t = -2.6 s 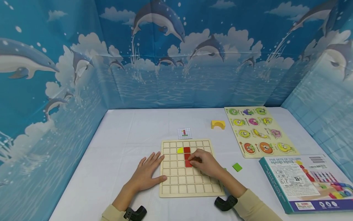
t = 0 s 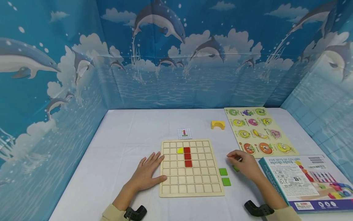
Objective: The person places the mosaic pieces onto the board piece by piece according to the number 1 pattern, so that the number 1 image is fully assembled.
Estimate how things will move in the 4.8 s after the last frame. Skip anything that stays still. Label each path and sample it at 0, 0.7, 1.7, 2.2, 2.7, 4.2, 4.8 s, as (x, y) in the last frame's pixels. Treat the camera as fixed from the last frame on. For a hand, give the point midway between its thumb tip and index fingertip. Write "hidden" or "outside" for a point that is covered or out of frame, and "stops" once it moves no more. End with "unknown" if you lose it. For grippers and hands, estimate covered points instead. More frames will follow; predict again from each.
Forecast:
green square mosaic tile: (236, 168) (237, 170) (236, 164) (230, 162) (222, 163) (196, 169) (187, 170)
right hand: (232, 158) (239, 164) (237, 166) (231, 163) (222, 164) (198, 166) (190, 167)

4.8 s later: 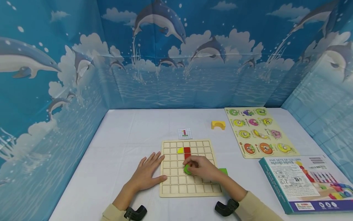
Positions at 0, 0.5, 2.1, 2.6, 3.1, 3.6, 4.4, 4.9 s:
right hand: (190, 167) (186, 168) (185, 171) (189, 171) (197, 170) (205, 167) (219, 163) (223, 167)

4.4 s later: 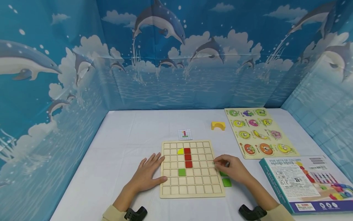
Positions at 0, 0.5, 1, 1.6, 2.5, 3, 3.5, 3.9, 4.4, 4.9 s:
green square mosaic tile: (223, 174) (223, 174) (224, 172) (223, 167) (216, 168) (210, 168) (204, 170) (200, 171) (192, 171) (189, 172)
right hand: (220, 164) (223, 168) (226, 172) (225, 167) (218, 168) (212, 169) (207, 170) (203, 170) (196, 170) (194, 171)

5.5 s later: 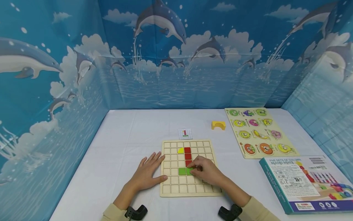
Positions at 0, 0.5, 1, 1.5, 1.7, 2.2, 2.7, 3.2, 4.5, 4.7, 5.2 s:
green square mosaic tile: (227, 183) (227, 183) (227, 183) (227, 183) (227, 183) (227, 183) (227, 183) (226, 181) (218, 174) (215, 174) (209, 172)
right hand: (194, 171) (194, 170) (196, 171) (206, 170) (210, 169) (221, 169) (228, 178) (229, 183) (221, 173) (218, 172) (212, 171)

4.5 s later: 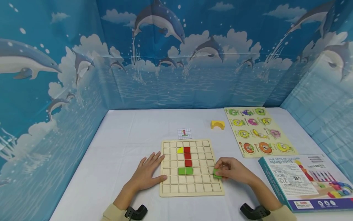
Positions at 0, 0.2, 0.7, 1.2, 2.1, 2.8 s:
green square mosaic tile: (217, 174) (215, 173) (208, 172) (200, 172) (197, 171) (197, 170)
right hand: (221, 172) (218, 172) (211, 171) (204, 170) (200, 170) (201, 169)

